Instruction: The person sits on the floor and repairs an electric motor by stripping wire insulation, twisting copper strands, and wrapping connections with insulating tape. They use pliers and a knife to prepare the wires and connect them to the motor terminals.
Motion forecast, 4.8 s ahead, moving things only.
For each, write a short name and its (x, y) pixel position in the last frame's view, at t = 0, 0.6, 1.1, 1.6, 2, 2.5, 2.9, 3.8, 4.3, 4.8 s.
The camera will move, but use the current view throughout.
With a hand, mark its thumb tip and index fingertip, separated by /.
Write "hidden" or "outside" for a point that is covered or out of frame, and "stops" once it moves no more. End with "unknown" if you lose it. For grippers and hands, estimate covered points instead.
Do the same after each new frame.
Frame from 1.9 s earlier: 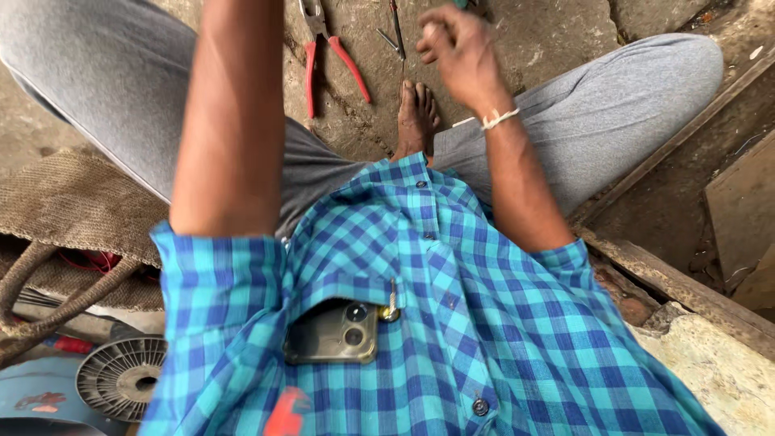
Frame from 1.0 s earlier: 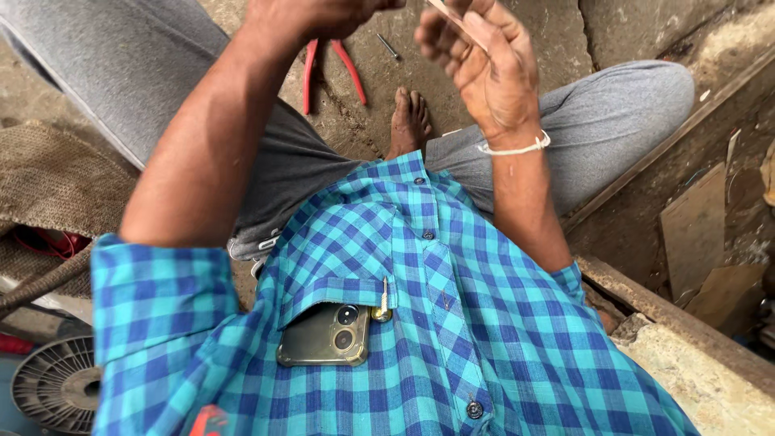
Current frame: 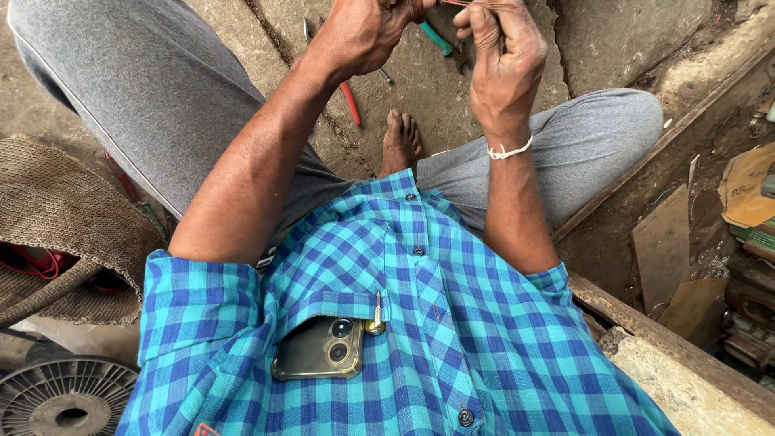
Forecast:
black motor lead with bare copper end: (454, 2) (460, 16) (462, 34) (448, 42) (444, 52) (440, 58) (435, 76) (437, 66) (450, 81) (482, 85)
left hand: outside/(422, 9) (444, 25)/(437, 11) (440, 32)/(412, 44) (429, 37)/(421, 39) (434, 40)/(420, 49) (437, 62)/(426, 59) (432, 77)/(423, 72) (428, 67)/(422, 54) (440, 88)/(430, 78) unknown
right hand: (473, 8)/outside (486, 7)/(488, 13) (488, 37)/(494, 27) (474, 51)/(475, 42) (450, 71)/(456, 53) (449, 71)/(445, 76) (438, 89)/(438, 88) (446, 98)/(449, 85) (476, 87)/(461, 113) (475, 89)/(471, 89)

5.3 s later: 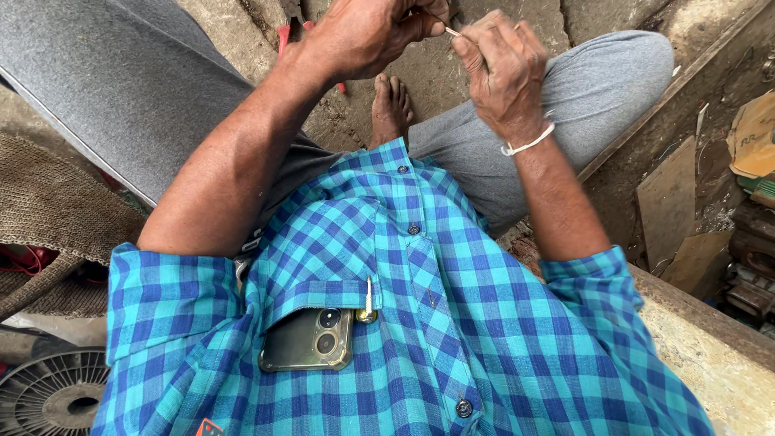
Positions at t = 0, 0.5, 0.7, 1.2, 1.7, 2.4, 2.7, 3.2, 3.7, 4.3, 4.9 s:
black motor lead with bare copper end: (452, 31) (460, 38) (453, 36) (457, 35) (449, 30) (453, 46) (456, 44) (447, 0) outside (423, 36) outside
left hand: (440, 28)/(436, 18) (442, 31)/(434, 22) (441, 30)/(433, 24) (441, 30)/(433, 22) (437, 28)/(422, 24) (442, 48)/(440, 38) (445, 47)/(443, 36) (444, 12)/outside (425, 8)/outside (418, 48)/(413, 33) outside
right hand: (453, 40)/(460, 39) (461, 52)/(461, 37) (470, 42)/(460, 49) (461, 43)/(468, 31) (456, 35)/(462, 28) (465, 44)/(457, 69) (465, 46)/(456, 61) outside/(461, 9) (441, 3)/outside (432, 36)/(426, 42) (433, 1)/(425, 9)

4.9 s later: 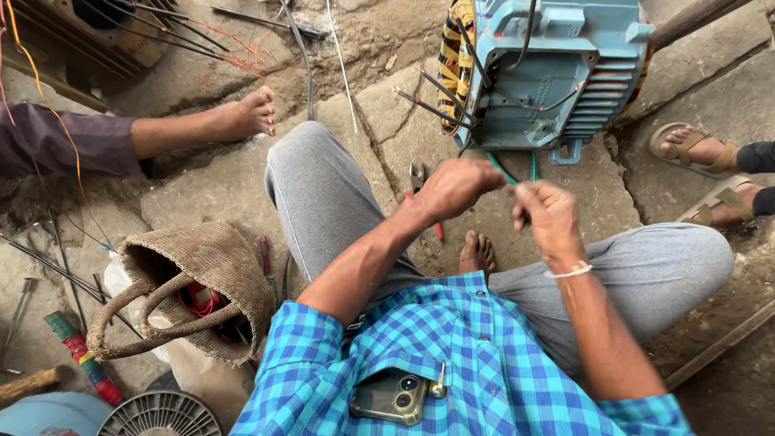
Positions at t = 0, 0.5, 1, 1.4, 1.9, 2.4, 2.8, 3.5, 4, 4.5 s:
black motor lead with bare copper end: (509, 187) (502, 212) (508, 220) (520, 179) (502, 220) (508, 213) (510, 223) (515, 220) (512, 223) (507, 219)
left hand: (494, 190)/(500, 186) (486, 202)/(492, 199) (502, 214)/(503, 210) (505, 185)/(504, 183) (491, 206)/(492, 204) (494, 203)/(493, 200) (502, 210)/(503, 206) (507, 210)/(505, 206) (504, 207)/(501, 205) (497, 212)/(494, 208)
right hand: (518, 194)/(512, 198) (507, 224)/(516, 215) (522, 220)/(511, 244) (535, 182)/(540, 171) (522, 224)/(504, 233) (516, 237)/(523, 214) (527, 224)/(506, 230) (530, 225)/(509, 229) (510, 231)/(521, 222) (512, 225)/(515, 239)

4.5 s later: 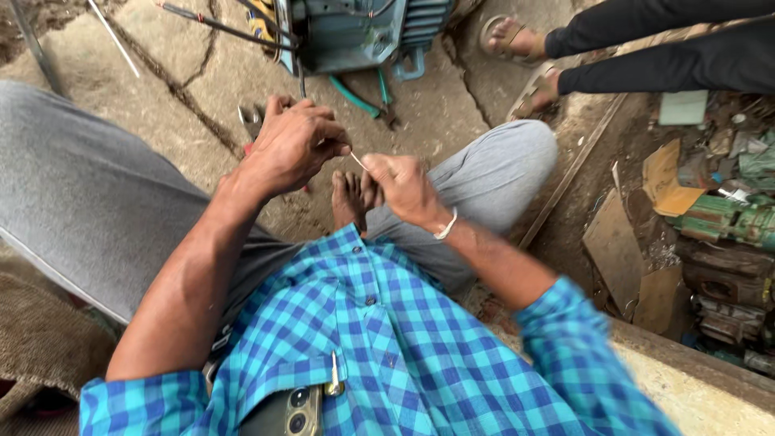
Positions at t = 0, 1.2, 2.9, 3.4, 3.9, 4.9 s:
black motor lead with bare copper end: (357, 159) (349, 170) hidden (350, 174) (359, 135) (346, 178)
right hand: (364, 166)/(371, 179) (369, 184)/(354, 184) (387, 127)/(393, 139) (367, 180)/(365, 180) (381, 124)/(387, 138) (362, 190)/(361, 189)

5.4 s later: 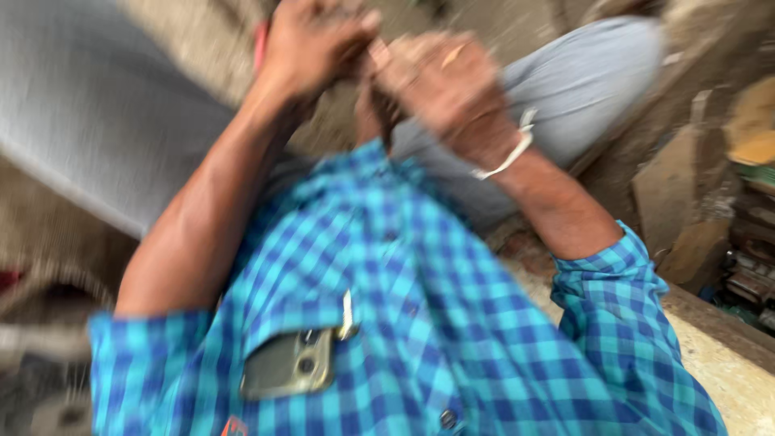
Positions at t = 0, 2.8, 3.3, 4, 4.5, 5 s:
black motor lead with bare copper end: (377, 51) (321, 135) (335, 121) (359, 109) (377, 73) (366, 95)
left hand: (367, 22)/(353, 34) (327, 58)/(337, 86) (335, 90)/(338, 94) (337, 79)/(337, 81) (341, 57)/(338, 66) (357, 47)/(365, 62)

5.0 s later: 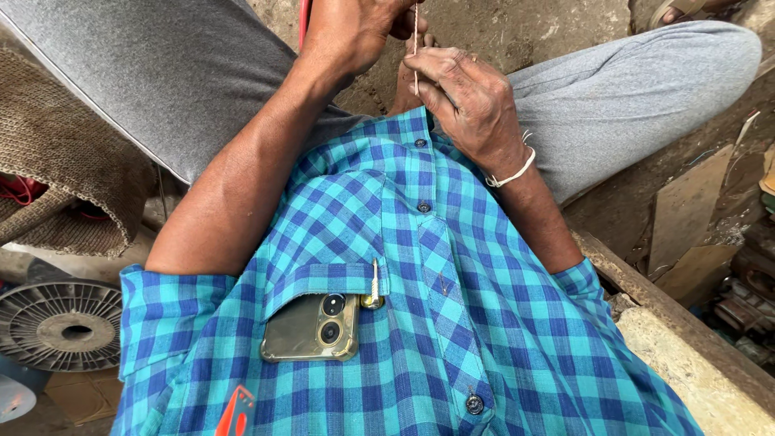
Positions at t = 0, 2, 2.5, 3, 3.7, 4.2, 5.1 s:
black motor lead with bare copper end: (415, 46) (419, 48) (428, 20) outside outside (384, 7) (374, 0)
small metal bolt: hidden hidden hidden (438, 1) outside outside outside
left hand: outside/(417, 9) (389, 19)/(389, 11) (371, 22)/(386, 14) (419, 11)/outside outside (372, 1)/outside (372, 15)/outside
right hand: (416, 82)/(413, 57) (415, 86)/(413, 64) (414, 27)/(423, 17) outside (403, 6)/outside (389, 29)/(394, 12) (388, 22)/outside

